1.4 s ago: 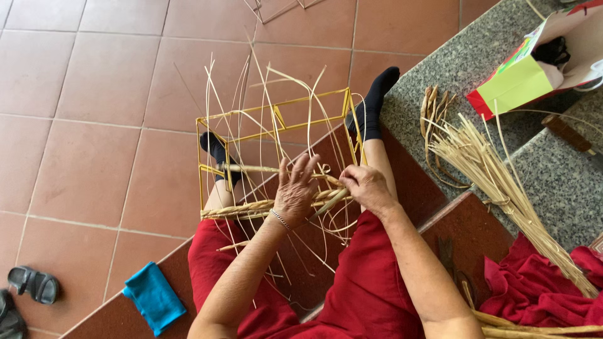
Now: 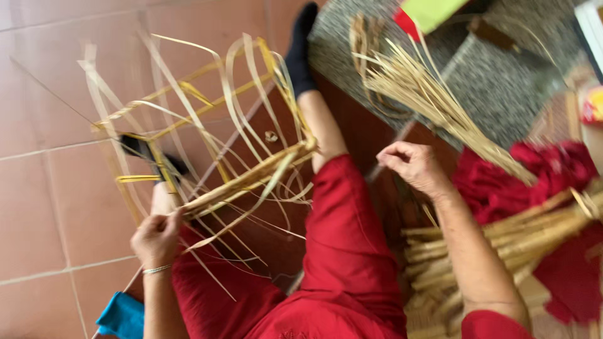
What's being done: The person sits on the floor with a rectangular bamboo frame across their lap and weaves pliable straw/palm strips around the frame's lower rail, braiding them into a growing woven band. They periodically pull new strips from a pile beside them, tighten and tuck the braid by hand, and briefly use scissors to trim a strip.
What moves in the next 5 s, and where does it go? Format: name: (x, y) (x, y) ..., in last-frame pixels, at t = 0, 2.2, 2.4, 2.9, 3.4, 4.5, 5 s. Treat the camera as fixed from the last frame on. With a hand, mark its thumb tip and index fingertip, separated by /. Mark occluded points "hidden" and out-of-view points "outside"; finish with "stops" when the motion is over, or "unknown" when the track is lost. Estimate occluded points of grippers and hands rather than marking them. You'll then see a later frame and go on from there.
tied bundle of thick straw strips: (509, 247) (472, 262) (446, 261) stops
long thick straw strip: hidden (14, 326) outside (203, 207) (202, 205) (192, 209) (195, 210)
left hand: (180, 211)/(171, 223) outside outside (268, 162)/(265, 153) (295, 159)/(286, 154) (220, 170)/(223, 159) (278, 141)/(274, 143)
right hand: (383, 158)/(381, 156) (515, 166)/(527, 160) (378, 154)/(376, 150) (288, 148)/(287, 143) (295, 153)/(296, 149) (285, 155)/(279, 152) (289, 148)/(284, 145)

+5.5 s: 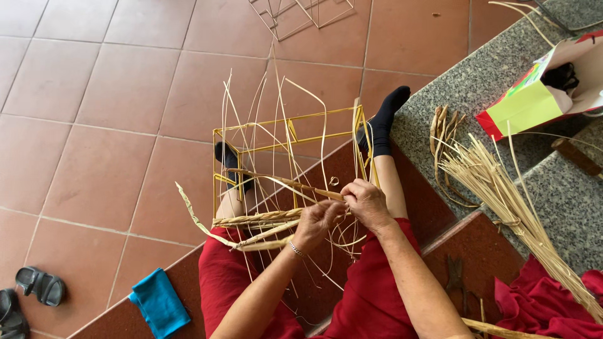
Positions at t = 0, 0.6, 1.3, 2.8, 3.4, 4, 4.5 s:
long thick straw strip: (240, 247) (246, 254) (260, 233) (268, 163) (258, 188) (260, 182) (217, 243)
left hand: (340, 207)/(344, 199) (315, 235)/(305, 233) (287, 229)/(292, 217) (330, 184)/(324, 186) (333, 200)/(327, 185) (302, 230)/(308, 223) (258, 221)/(251, 222)
right hand: (345, 193)/(344, 194) (344, 196)/(349, 197) (344, 190)/(338, 181) (341, 198)/(338, 196) (335, 197)/(336, 201) (334, 193)/(339, 195) (331, 190)/(336, 192)

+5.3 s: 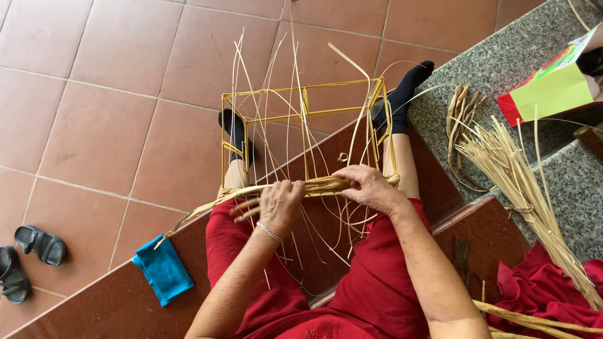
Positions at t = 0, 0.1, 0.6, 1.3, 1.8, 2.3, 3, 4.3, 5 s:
long thick straw strip: (240, 193) (241, 192) (238, 193) (265, 206) (264, 206) (262, 208) (259, 206) (269, 151) (253, 146)
left hand: (293, 193)/(297, 189) (296, 185)/(293, 181) (326, 169)/(326, 172) (327, 186)/(324, 167) (305, 202)/(308, 194) (282, 191)/(280, 190) (286, 201)/(288, 198) (305, 178)/(310, 180) (300, 186)/(299, 160)
right hand: (341, 190)/(335, 177) (339, 185)/(334, 178) (343, 176)/(341, 174) (333, 179)/(330, 177) (332, 173)/(336, 173) (331, 172)/(335, 167) (329, 177)/(323, 174) (327, 172)/(324, 170) (317, 178)/(319, 178)

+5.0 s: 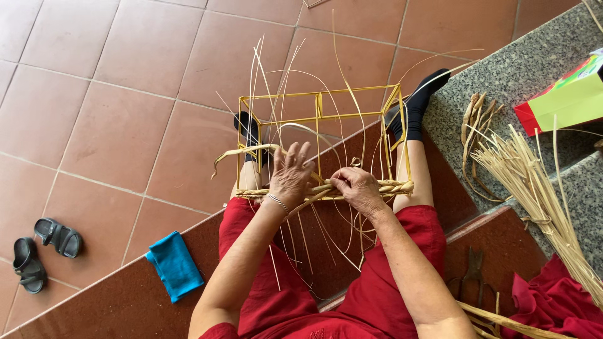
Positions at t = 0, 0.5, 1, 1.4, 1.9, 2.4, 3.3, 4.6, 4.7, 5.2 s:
long thick straw strip: (269, 148) (233, 217) (236, 226) (243, 195) (241, 195) (205, 189) (234, 189) (231, 224) (231, 225) (257, 229)
left hand: (313, 189)/(313, 163) (299, 220)/(301, 214) (282, 196)/(274, 195) (311, 220)/(295, 197) (288, 177)/(300, 165) (318, 168)/(320, 162) (307, 191)/(311, 198) (263, 214)/(247, 202) (261, 214)/(249, 206) (287, 218)/(275, 201)
right hand: (331, 181)/(332, 181) (333, 175)/(339, 179) (332, 171)/(337, 171) (330, 172)/(324, 166) (324, 178)/(323, 178) (326, 171)/(328, 165) (318, 174)/(324, 168) (411, 167)/(414, 157) (414, 167)/(422, 155) (341, 181)/(340, 178)

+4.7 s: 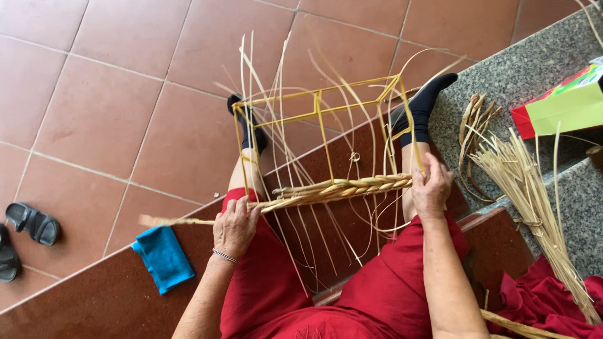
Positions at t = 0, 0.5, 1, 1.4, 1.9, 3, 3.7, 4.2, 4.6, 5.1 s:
long thick straw strip: (226, 219) (254, 226) (237, 240) (239, 229) (247, 220) (266, 185) (225, 193) (245, 204) (248, 205) (233, 212)
left hand: (258, 209)/(246, 200) (286, 215)/(275, 197) (305, 223)/(309, 217) (286, 202)/(292, 191) (292, 210)/(296, 199) (290, 184)/(306, 187) (289, 197)/(285, 196) (305, 222)/(301, 193) (300, 188)/(300, 184) (307, 188)/(302, 183)
right hand: (415, 166)/(424, 155) (341, 178)/(340, 174) (333, 180)/(339, 176) (333, 179)/(336, 177) (335, 185)/(327, 177) (326, 184)/(324, 183) (321, 187)/(323, 188) (323, 183)/(320, 169) (321, 195)/(315, 189) (321, 192)/(315, 190)

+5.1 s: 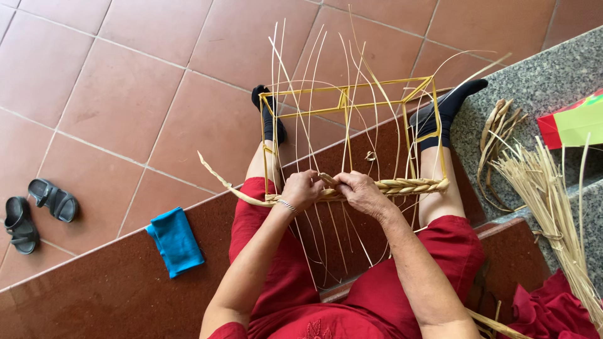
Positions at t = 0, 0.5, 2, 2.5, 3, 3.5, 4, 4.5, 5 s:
yellow wire frame with woven braid: (349, 140) (348, 138) (333, 135) (354, 138) stops
tied bundle of thick straw strips: (492, 328) (492, 328) (492, 328) outside outside outside outside outside outside
long thick straw strip: (250, 200) (249, 205) (246, 212) (290, 216) (308, 213) stops
long thick straw strip: hidden hidden hidden outside outside outside outside (339, 228) hidden
left hand: (321, 183)/(317, 177) (326, 192)/(326, 189) (289, 185)/(285, 182) (326, 206)/(335, 195) (487, 314)/(500, 315) outside (386, 328)/(397, 333) (246, 168)/(249, 160) unknown
right hand: (337, 187)/(331, 185) (329, 182)/(328, 179) (424, 234)/(423, 230) (506, 308)/(505, 306) (547, 329)/(548, 322) outside outside outside (463, 223)/(463, 221)

